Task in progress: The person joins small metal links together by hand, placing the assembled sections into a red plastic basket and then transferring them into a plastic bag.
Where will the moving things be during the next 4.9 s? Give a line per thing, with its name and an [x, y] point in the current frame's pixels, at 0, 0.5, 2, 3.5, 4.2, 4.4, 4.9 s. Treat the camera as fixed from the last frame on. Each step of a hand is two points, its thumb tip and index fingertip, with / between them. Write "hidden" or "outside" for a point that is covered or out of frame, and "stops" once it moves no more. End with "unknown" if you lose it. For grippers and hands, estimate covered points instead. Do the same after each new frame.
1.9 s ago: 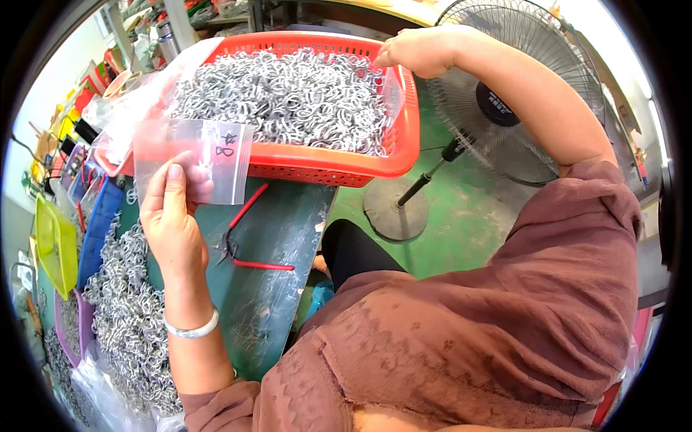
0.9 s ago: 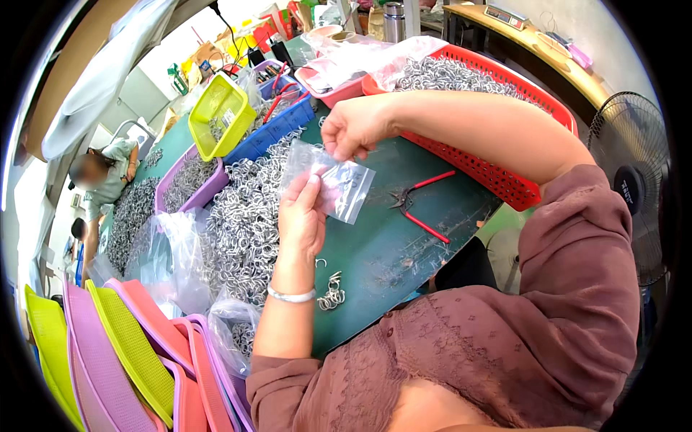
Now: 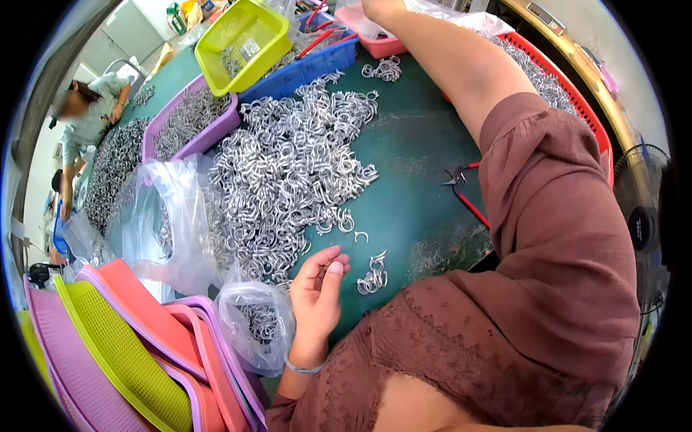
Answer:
small clear zip bag: [362, 22] [370, 83] stops
cluster of linked metal rings: [373, 274] [373, 274] [374, 266] [389, 248] [393, 243] [395, 254] [390, 254]
left hand: [337, 265]/[337, 249] [337, 271]/[342, 260] [379, 275]/[367, 259] [380, 244]/[388, 247] [392, 248]/[394, 246] [387, 246]/[392, 246] [378, 246]/[383, 243]
right hand: [368, 1]/[370, 3] [326, 163]/[311, 122] [404, 261]/[396, 250] [411, 240]/[404, 228] [402, 234]/[397, 233] [397, 234]/[395, 231] [392, 235]/[394, 229]

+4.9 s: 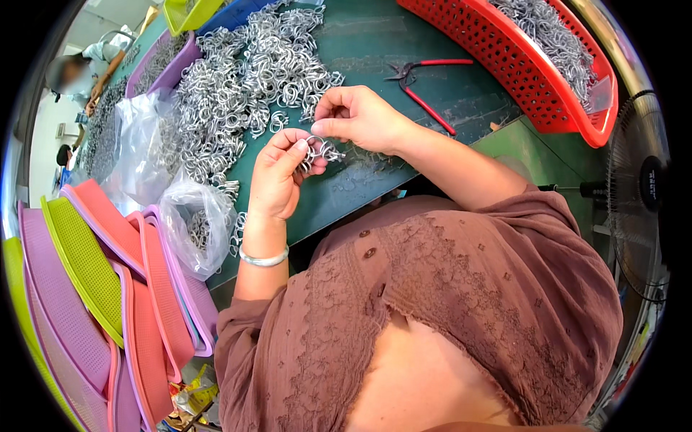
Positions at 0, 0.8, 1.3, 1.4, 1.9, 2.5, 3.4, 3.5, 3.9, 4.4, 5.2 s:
cluster of linked metal rings: [319, 151] [307, 149] [317, 138] [318, 136] [315, 140] [314, 146] [323, 133] [323, 132] [323, 131] [324, 140] [324, 137]
left hand: [300, 140]/[308, 138] [287, 143]/[302, 135] [309, 151]/[312, 134] [308, 150]/[312, 133] [296, 143]/[311, 139] [297, 140]/[312, 137] [310, 146]/[312, 133] [311, 146]/[312, 133] [309, 145]/[309, 130] [306, 144]/[318, 140] [316, 147]/[323, 131]
right hand: [317, 128]/[321, 123] [323, 148]/[319, 132] [326, 137]/[321, 131] [328, 136]/[321, 127] [329, 134]/[323, 130] [325, 129]/[318, 127] [330, 131]/[331, 123] [329, 131]/[332, 121] [331, 133]/[333, 122] [331, 133]/[332, 131] [329, 113]/[327, 120]

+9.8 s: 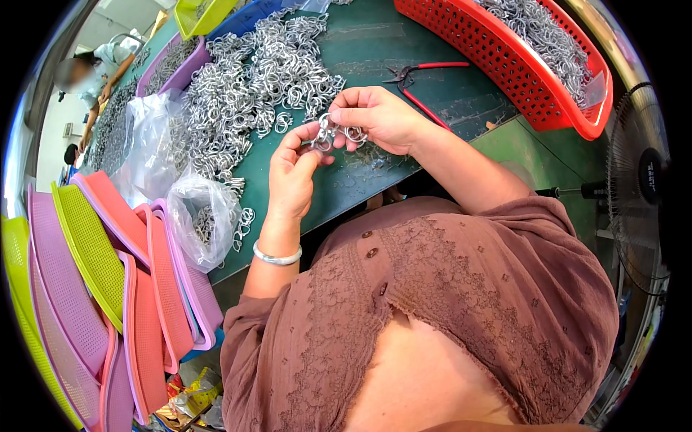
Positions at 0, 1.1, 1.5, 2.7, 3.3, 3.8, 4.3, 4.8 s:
cluster of linked metal rings: [325, 133] [319, 132] [320, 129] [321, 124] [317, 119] [311, 116] [314, 116] [317, 115]
left hand: [319, 144]/[319, 124] [298, 134]/[321, 132] [299, 132]/[321, 126] [316, 129]/[319, 133] [314, 128]/[318, 131] [307, 124]/[311, 122] stops
right hand: [332, 114]/[331, 120] [343, 119]/[331, 109] [344, 117]/[332, 107] [335, 132]/[322, 110] [337, 123]/[326, 110] stops

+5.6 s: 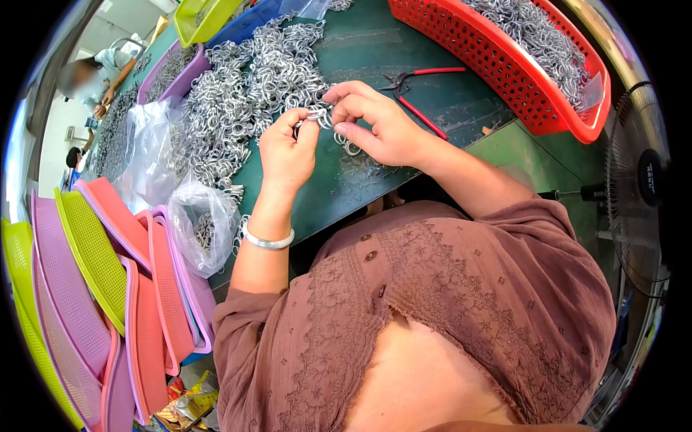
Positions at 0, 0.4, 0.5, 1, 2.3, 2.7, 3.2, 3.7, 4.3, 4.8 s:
cluster of linked metal rings: [318, 117] [323, 119] [325, 120] [335, 127] [345, 119] [347, 121] [346, 120] [345, 122] [303, 135] [322, 139]
left hand: [312, 121]/[316, 119] [313, 119]/[316, 115] [315, 120]/[318, 116] [325, 127]/[331, 118] [339, 125]/[338, 116] [340, 127]/[341, 121] [338, 126]/[337, 116] [336, 124]/[338, 121] [297, 119]/[305, 118] [307, 128]/[320, 122]
right hand: [340, 129]/[343, 122] [337, 133]/[347, 128] [340, 135]/[348, 127] [349, 139]/[359, 137] [360, 124]/[366, 122] [362, 130]/[368, 126] [353, 130]/[357, 128] [361, 131]/[365, 127] [380, 130]/[381, 126] [348, 137]/[336, 125]

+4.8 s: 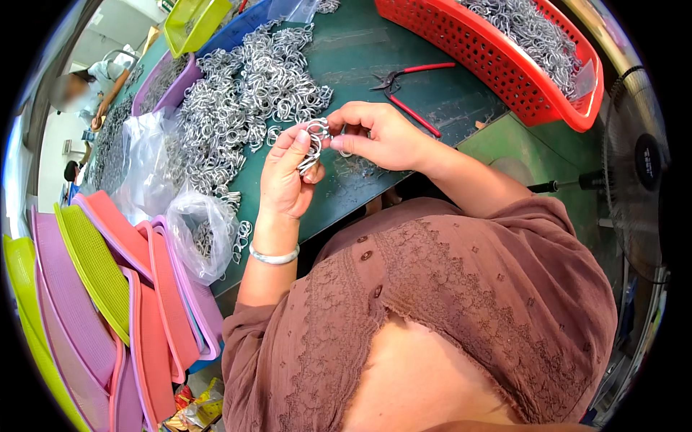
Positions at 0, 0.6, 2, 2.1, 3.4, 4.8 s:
cluster of linked metal rings: [314, 144] [320, 153] [269, 175] [268, 176] [278, 172] [276, 170]
left hand: [298, 133]/[311, 127] [303, 136]/[327, 137] [254, 166]/[282, 165] [253, 168]/[281, 164] [269, 173]/[270, 173] [275, 173]/[268, 171]
right hand: [339, 139]/[326, 128] [339, 133]/[324, 129] [324, 162]/[312, 159] [323, 161]/[310, 158] [290, 159]/[290, 154] [295, 163]/[293, 158]

